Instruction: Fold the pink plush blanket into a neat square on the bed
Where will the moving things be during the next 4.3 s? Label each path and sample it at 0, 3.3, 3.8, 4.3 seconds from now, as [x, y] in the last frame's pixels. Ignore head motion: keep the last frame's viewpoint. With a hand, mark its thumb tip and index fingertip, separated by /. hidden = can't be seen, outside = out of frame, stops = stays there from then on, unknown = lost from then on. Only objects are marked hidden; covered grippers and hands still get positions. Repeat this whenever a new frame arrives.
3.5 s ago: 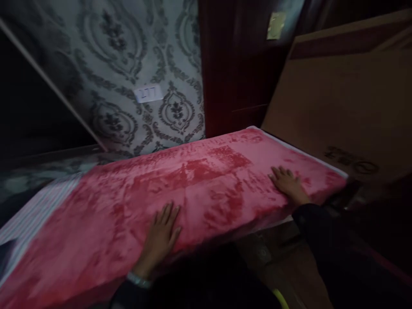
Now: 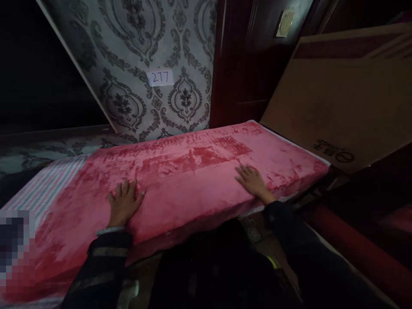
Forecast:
pink plush blanket: [183, 182] [191, 178] [189, 176] [192, 180]
right hand: [236, 177]/[236, 168] [311, 157]/[311, 153] [226, 158]/[223, 150] [275, 156]/[276, 155]

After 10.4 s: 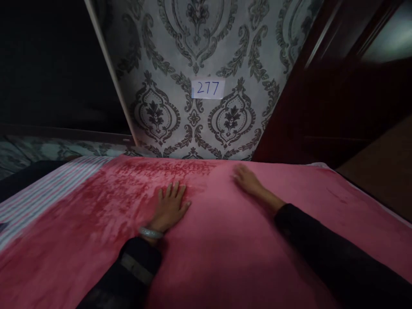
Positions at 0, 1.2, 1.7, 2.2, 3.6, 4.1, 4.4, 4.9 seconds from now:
pink plush blanket: [216, 227] [212, 223] [207, 223] [205, 214] [205, 210] [205, 212] [208, 213] [200, 219]
left hand: [187, 202]/[184, 186] [204, 219]/[204, 196] [132, 183]/[131, 175] [188, 186]/[191, 175] [120, 159]/[111, 160] unknown
right hand: [234, 177]/[233, 169] [204, 190]/[200, 181] [203, 192]/[200, 183] [204, 193]/[200, 183] [204, 193]/[201, 183] [202, 191]/[199, 181] [202, 191]/[200, 181] [204, 194]/[203, 183]

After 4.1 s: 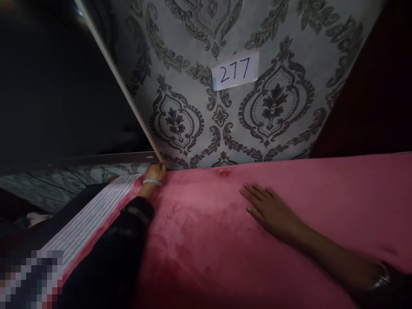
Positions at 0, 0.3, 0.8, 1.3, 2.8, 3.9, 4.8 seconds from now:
pink plush blanket: [257, 236] [262, 237] [252, 245] [261, 253] outside outside outside
right hand: [247, 206]/[239, 192] [247, 206]/[240, 191] [249, 208]/[243, 192] [251, 206]/[244, 193] [255, 307]/[242, 258] [251, 299]/[240, 258] [246, 297]/[236, 255]

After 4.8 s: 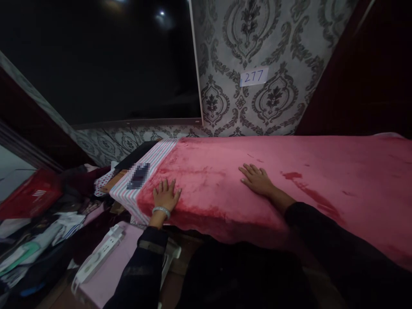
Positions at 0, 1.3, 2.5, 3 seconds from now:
left hand: [179, 190]/[173, 181] [269, 202]/[265, 182] unknown
right hand: [241, 179]/[238, 169] [274, 184]/[271, 173] unknown

